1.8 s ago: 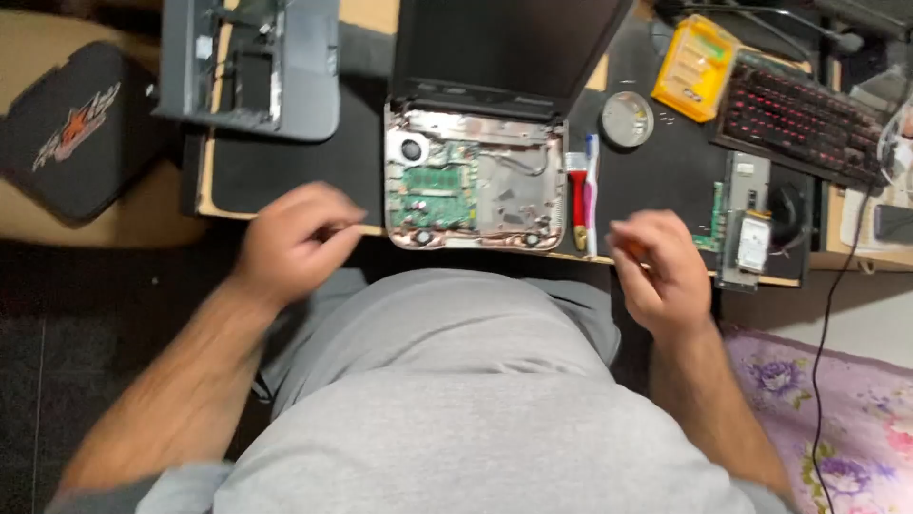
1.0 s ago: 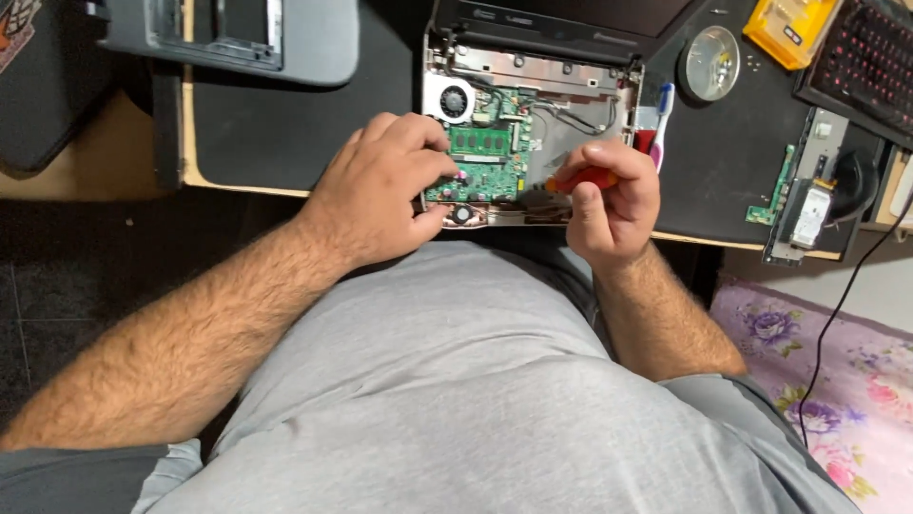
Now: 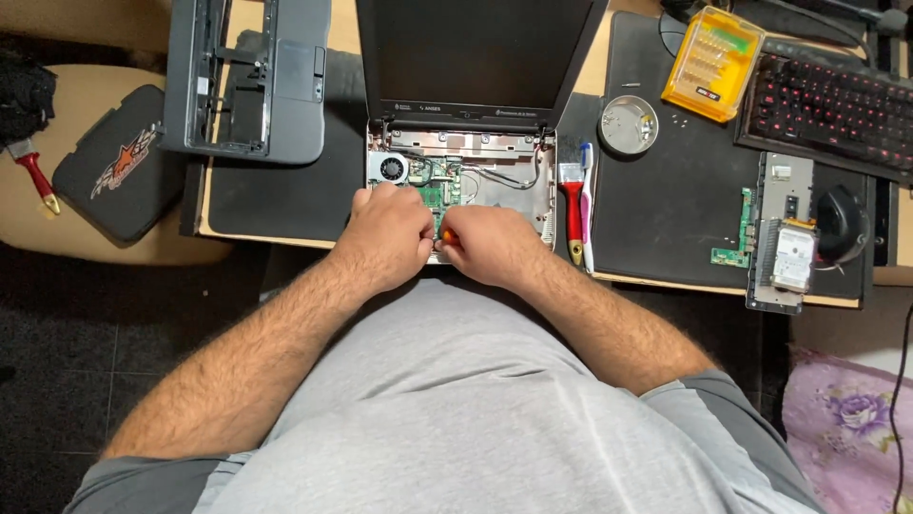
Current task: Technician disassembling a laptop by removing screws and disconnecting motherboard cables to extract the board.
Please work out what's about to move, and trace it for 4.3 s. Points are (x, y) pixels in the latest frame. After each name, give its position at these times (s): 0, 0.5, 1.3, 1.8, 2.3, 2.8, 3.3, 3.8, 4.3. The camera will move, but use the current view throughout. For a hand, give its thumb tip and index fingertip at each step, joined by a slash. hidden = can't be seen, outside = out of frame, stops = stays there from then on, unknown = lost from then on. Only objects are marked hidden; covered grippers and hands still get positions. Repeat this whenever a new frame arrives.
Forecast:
orange-handled screwdriver: (449, 236) (450, 238) (492, 252) (492, 253) (492, 252) (570, 277) (535, 287) (553, 239) (461, 122)
thin cable with small connectors: hidden hidden hidden hidden (470, 245) (373, 249) (315, 95) (350, 117) (350, 117)
left hand: (428, 242)/(418, 246) (431, 238)/(420, 241) (420, 246)/(441, 235) (424, 254)/(435, 241) (453, 229)/(443, 231) (341, 244)/(342, 240) (290, 139)/(291, 143) (376, 217)/(366, 202) (391, 233)/(390, 202)
right hand: (443, 250)/(453, 242) (444, 250)/(455, 240) (495, 273)/(501, 250) (494, 269)/(502, 248) (493, 258)/(502, 245) (528, 277)/(528, 258) (499, 292)/(501, 287) (534, 244)/(531, 219) (455, 125)/(455, 105)

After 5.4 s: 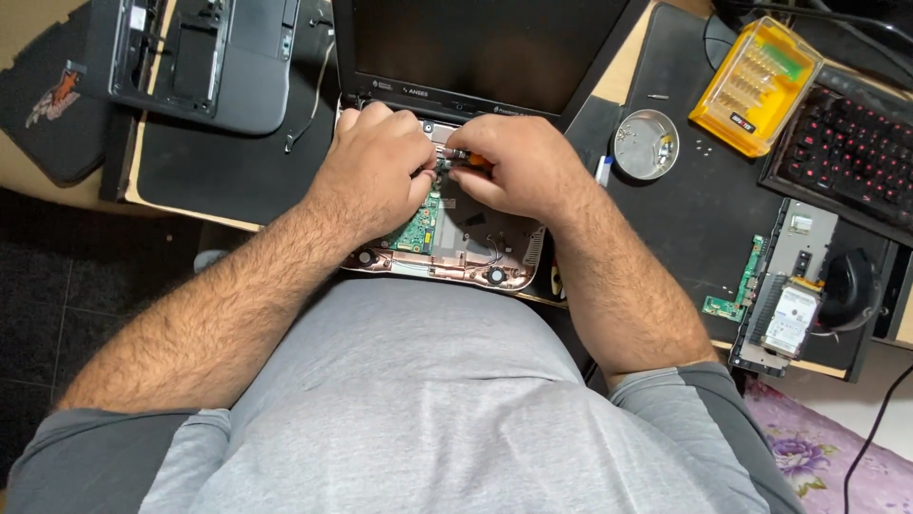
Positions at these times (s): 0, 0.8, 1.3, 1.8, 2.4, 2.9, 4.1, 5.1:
orange-handled screwdriver: (472, 158) (465, 166) (469, 169) (472, 228) (456, 177) (444, 186) (441, 202) (434, 203)
left hand: (431, 170)/(422, 171) (436, 167)/(424, 168) (435, 174)/(426, 172) (334, 158)/(335, 151) (354, 187)/(374, 178) (367, 178)/(366, 188) (366, 187)/(361, 190) (359, 190)/(348, 192)
right hand: (455, 174)/(445, 148) (451, 177)/(447, 158) (452, 180)/(447, 165) (458, 258)/(464, 243) (444, 192)/(432, 166) (430, 197)/(423, 176) (433, 207)/(419, 194) (423, 212)/(421, 187)

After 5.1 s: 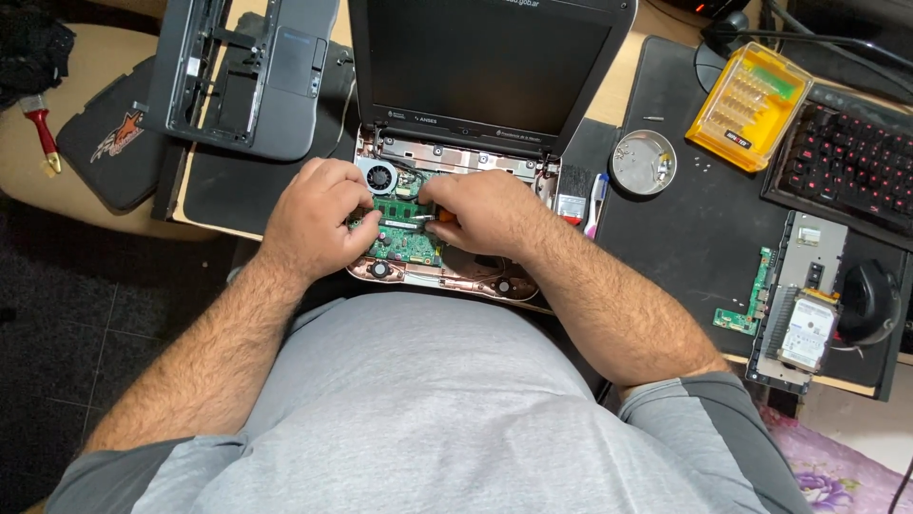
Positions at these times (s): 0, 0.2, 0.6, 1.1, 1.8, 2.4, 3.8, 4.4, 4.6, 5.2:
orange-handled screwdriver: (442, 216) (434, 212) (439, 191) (445, 196) (459, 191) (435, 203) (434, 215) stops
green RAM module: (401, 211) (400, 210) (397, 204) (408, 212) (244, 184) (240, 172) stops
left hand: (374, 205)/(364, 207) (378, 208)/(366, 204) (391, 209)/(385, 196) (399, 209)/(394, 200) (234, 198)/(237, 168) (352, 219)/(356, 195) (394, 198)/(384, 205) (395, 197)/(385, 204) (391, 198)/(385, 204) (395, 212)/(392, 197)
right hand: (432, 225)/(430, 202) (432, 220)/(430, 205) (430, 202)/(432, 193) (431, 206)/(429, 202) (438, 202)/(437, 197) (432, 212)/(422, 194) (424, 223)/(407, 198) stops

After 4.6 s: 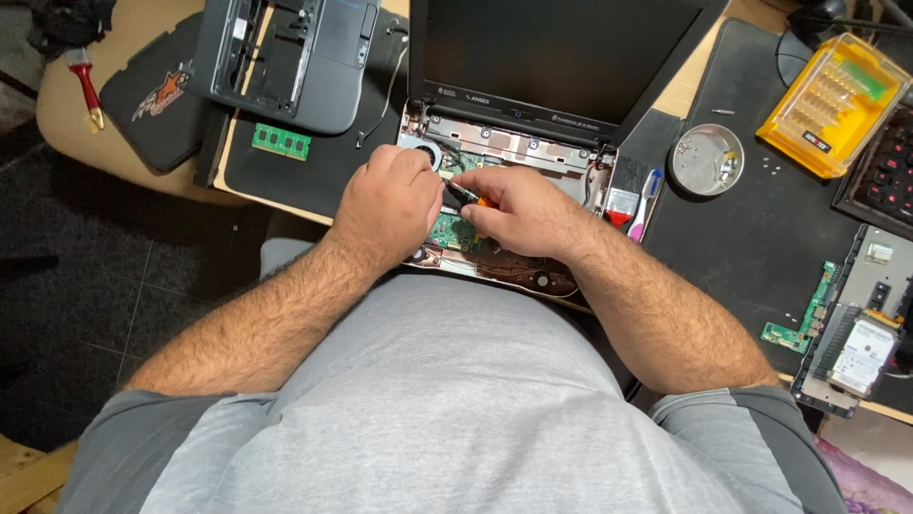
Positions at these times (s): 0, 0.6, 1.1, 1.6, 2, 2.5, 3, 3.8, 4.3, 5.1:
orange-handled screwdriver: (478, 200) (479, 203) (496, 178) (500, 179) (494, 185) (493, 185) (492, 188) (493, 189) (495, 184) (510, 176)
left hand: (433, 181)/(426, 187) (436, 196)/(435, 180) (442, 195)/(438, 186) (435, 178)/(431, 168) (435, 162)/(434, 162) (448, 163)/(449, 157) (447, 167)/(449, 155) (442, 160)/(439, 150) (436, 150)/(425, 149) (419, 201)/(429, 178)
right hand: (468, 207)/(454, 181) (467, 209)/(451, 182) (484, 190)/(475, 179) (482, 186)/(479, 162) (480, 196)/(475, 174) (478, 198)/(474, 172) (479, 199)/(477, 177) (479, 199)/(476, 175) (482, 200)/(476, 168) (507, 183)/(488, 166)

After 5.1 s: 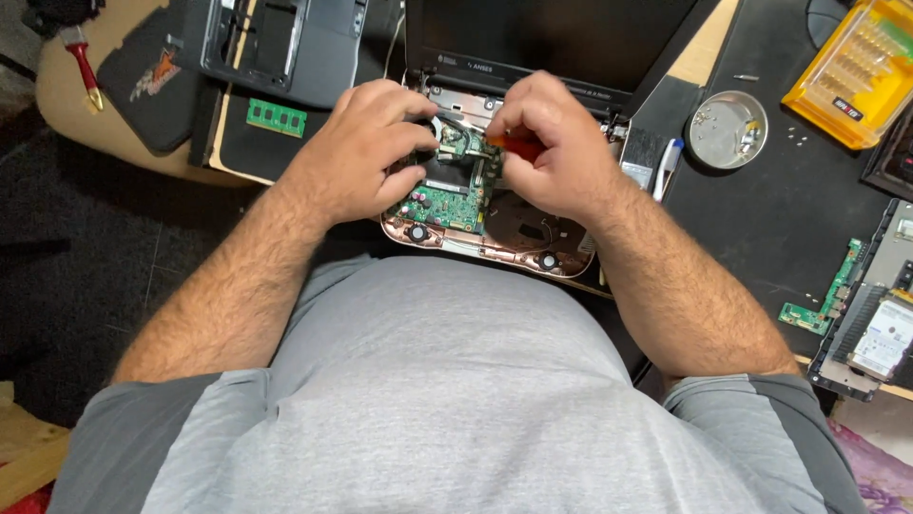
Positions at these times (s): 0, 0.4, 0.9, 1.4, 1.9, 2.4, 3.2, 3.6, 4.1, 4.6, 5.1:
orange-handled screwdriver: (516, 146) (505, 149) (476, 219) (476, 221) (475, 224) (469, 228) hidden hidden hidden (479, 237) (464, 243)
left hand: (421, 174)/(431, 149) (392, 207)/(400, 192) (393, 199)/(395, 191) (391, 200)/(396, 190) (392, 202)/(396, 190) (391, 201)/(403, 190) (486, 234)/(465, 218) (484, 235)/(485, 234) (494, 235)/(472, 218) (489, 241)/(465, 221) (472, 241)/(453, 226)
right hand: (513, 152)/(493, 135) (494, 162)/(514, 128) (467, 226)/(460, 212) (464, 225)/(457, 211) (466, 228)/(456, 218) (465, 230)/(447, 221) (463, 254)/(447, 236) (476, 245)/(471, 235) (467, 242)/(462, 231) (459, 238)/(459, 222) (453, 251)/(448, 232)

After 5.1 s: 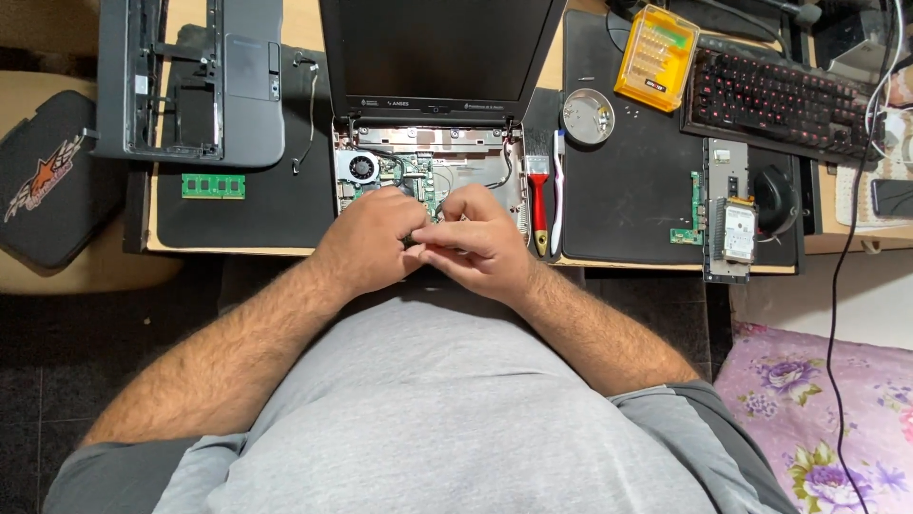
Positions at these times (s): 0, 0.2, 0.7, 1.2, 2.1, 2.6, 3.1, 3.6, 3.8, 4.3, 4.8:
orange-handled screwdriver: (432, 241) (432, 233) (433, 229) (423, 234) (432, 226) (442, 224) (443, 227) (448, 223) (456, 225) (442, 263) hidden
left hand: (431, 247)/(412, 239) (435, 234)/(416, 233) (409, 246)/(397, 239) (418, 237)/(398, 238) (428, 226)/(417, 230) (417, 244)/(415, 235) (404, 243)/(401, 232) (423, 244)/(413, 229) (423, 231)/(410, 232) (437, 266)/(433, 265) (442, 269)/(445, 258)
right hand: (424, 251)/(417, 235) (428, 242)/(417, 224) (437, 231)/(413, 216) (418, 233)/(407, 219) (431, 230)/(415, 214) (435, 229)/(422, 208) (437, 229)/(427, 208) (442, 226)/(444, 205) (449, 228)/(452, 211) (442, 257)/(441, 259) (451, 264)/(447, 257)

